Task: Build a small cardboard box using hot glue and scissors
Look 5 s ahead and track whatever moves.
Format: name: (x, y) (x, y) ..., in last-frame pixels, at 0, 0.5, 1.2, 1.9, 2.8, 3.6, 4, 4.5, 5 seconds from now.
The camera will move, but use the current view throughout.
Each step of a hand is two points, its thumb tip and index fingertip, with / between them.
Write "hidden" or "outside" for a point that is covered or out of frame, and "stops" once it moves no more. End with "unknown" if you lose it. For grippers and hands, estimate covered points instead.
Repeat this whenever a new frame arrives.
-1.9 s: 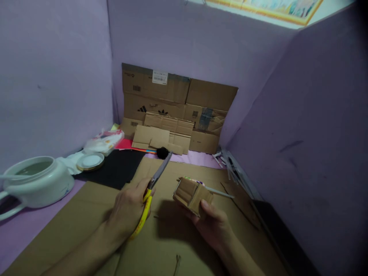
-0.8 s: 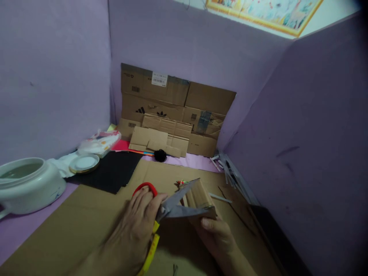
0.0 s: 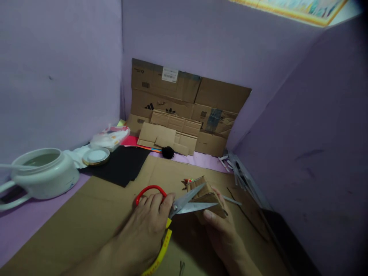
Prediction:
scissors with red and yellow handles: (173, 210) (174, 208) (175, 209) (172, 205) (155, 192) (161, 202) (166, 213) (166, 210) (164, 202)
small cardboard box: (207, 199) (207, 200) (208, 200) (207, 199) (195, 210) (187, 212) (191, 220) (190, 220) (190, 213)
left hand: (157, 217)/(173, 197) (158, 214)/(172, 197) (158, 214)/(173, 200) (157, 215)/(172, 204) (165, 198)/(161, 189) (173, 215)/(169, 205) (176, 225)/(174, 215) (176, 218)/(174, 209) (172, 211)/(172, 202)
right hand: (205, 213)/(208, 188) (204, 209)/(208, 188) (204, 207)/(208, 187) (209, 207)/(206, 183) (199, 226)/(197, 188) (195, 240)/(190, 191) (186, 254)/(188, 198) (187, 252)/(189, 195) (185, 234)/(193, 187)

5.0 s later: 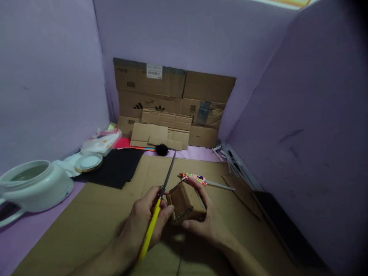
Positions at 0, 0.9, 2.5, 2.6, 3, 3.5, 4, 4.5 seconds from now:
scissors with red and yellow handles: (160, 198) (160, 197) (154, 189) (155, 189) (159, 195) (161, 199) (163, 201) (164, 203)
small cardboard box: (186, 204) (180, 208) (181, 204) (183, 205) (186, 208) (197, 197) (195, 202) (195, 204)
left hand: (169, 205)/(168, 197) (177, 214)/(169, 197) (171, 204)/(166, 189) (171, 206)/(167, 190) (175, 200)/(172, 198) unknown
right hand: (182, 224)/(187, 180) (178, 238)/(185, 195) (181, 238)/(196, 184) (188, 228)/(194, 179) (189, 219)/(173, 193) (197, 195)/(189, 184) (192, 199)/(190, 183) (192, 202)/(190, 188)

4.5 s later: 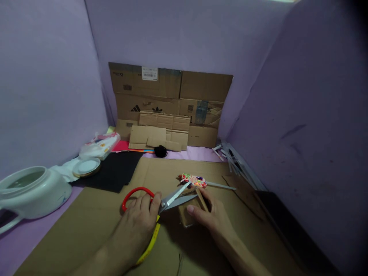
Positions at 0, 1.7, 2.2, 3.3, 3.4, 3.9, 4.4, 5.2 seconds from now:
scissors with red and yellow handles: (162, 206) (152, 197) (155, 197) (167, 208) (167, 208) (170, 209) (171, 209) (153, 197)
small cardboard box: (193, 207) (179, 204) (197, 193) stops
left hand: (146, 208)/(158, 194) (164, 203)/(163, 192) (153, 204)/(161, 188) (154, 218)/(168, 193) (154, 218)/(168, 194) (157, 214)/(168, 197) (156, 213)/(168, 200) (143, 206)/(154, 187)
right hand: (189, 205)/(187, 190) (187, 215)/(185, 201) (203, 198)/(200, 175) (197, 209)/(205, 175) (197, 209)/(206, 175) (197, 206)/(200, 176) (197, 205)/(199, 179) (209, 205)/(202, 175)

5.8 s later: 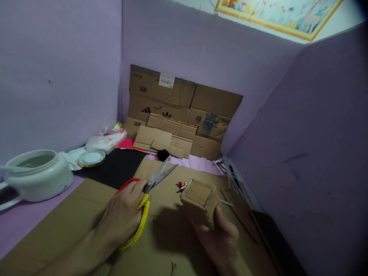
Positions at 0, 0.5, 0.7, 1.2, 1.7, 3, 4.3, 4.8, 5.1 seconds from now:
scissors with red and yellow handles: (147, 189) (160, 208) (160, 208) (163, 210) (163, 212) hidden (138, 189) stops
small cardboard box: (200, 202) (198, 212) (196, 215) (199, 221) (198, 220) (187, 225) (205, 199) (190, 208) (176, 216)
left hand: (143, 195)/(149, 185) (140, 226)/(164, 201) (140, 225)/(163, 202) (145, 221)/(163, 204) (141, 217)/(161, 204) unknown
right hand: (218, 206)/(205, 185) (206, 237)/(204, 191) (202, 244)/(202, 196) (205, 251)/(202, 200) (208, 257)/(207, 195) (193, 260)/(195, 206) (209, 194)/(199, 189) (198, 196)/(179, 202) (190, 220)/(171, 202)

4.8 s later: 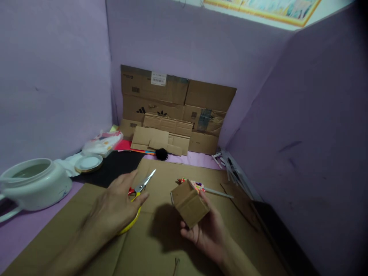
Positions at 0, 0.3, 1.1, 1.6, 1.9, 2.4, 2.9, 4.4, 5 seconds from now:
small cardboard box: (189, 204) (175, 213) (179, 208) (174, 205) (174, 208) (174, 210) (175, 211) (175, 216) (178, 215)
left hand: (144, 192)/(140, 171) (170, 228)/(171, 187) (174, 218)/(167, 184) (171, 214)/(171, 190) (168, 219)/(167, 187) (176, 231)/(174, 192) (175, 235)/(175, 195) (170, 213)/(176, 194) (168, 209)/(172, 193)
right hand: (196, 192)/(178, 199) (189, 215)/(170, 200) (180, 215)/(175, 198) (176, 207)/(172, 201) (174, 209)/(173, 202) (170, 230)/(179, 196) (171, 233)/(181, 196) (164, 251)/(175, 193) (167, 241)/(180, 196)

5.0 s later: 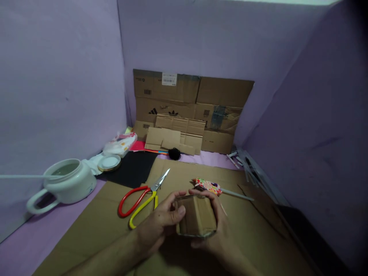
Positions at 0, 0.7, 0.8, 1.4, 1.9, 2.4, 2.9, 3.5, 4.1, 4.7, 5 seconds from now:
small cardboard box: (195, 215) (192, 216) (191, 216) (190, 201) (184, 197) (187, 200) (189, 205) (197, 203) (193, 206) (196, 208) (194, 209)
left hand: (186, 209)/(188, 193) (193, 231)/(188, 191) (193, 230)/(186, 189) (192, 217)/(184, 186) (191, 214)/(178, 181) (191, 211)/(180, 183) (189, 212)/(185, 189) (189, 206)/(189, 192) (190, 221)/(190, 190) (194, 219)/(183, 185) (190, 212)/(183, 187)
right hand: (186, 240)/(196, 196) (205, 228)/(194, 192) (202, 232)/(194, 193) (186, 220)/(197, 189) (199, 216)/(201, 199) (211, 207)/(206, 209) (198, 210)/(194, 197) (194, 213)/(199, 189) (198, 199)/(188, 194) (198, 218)/(191, 189) (201, 216)/(188, 192)

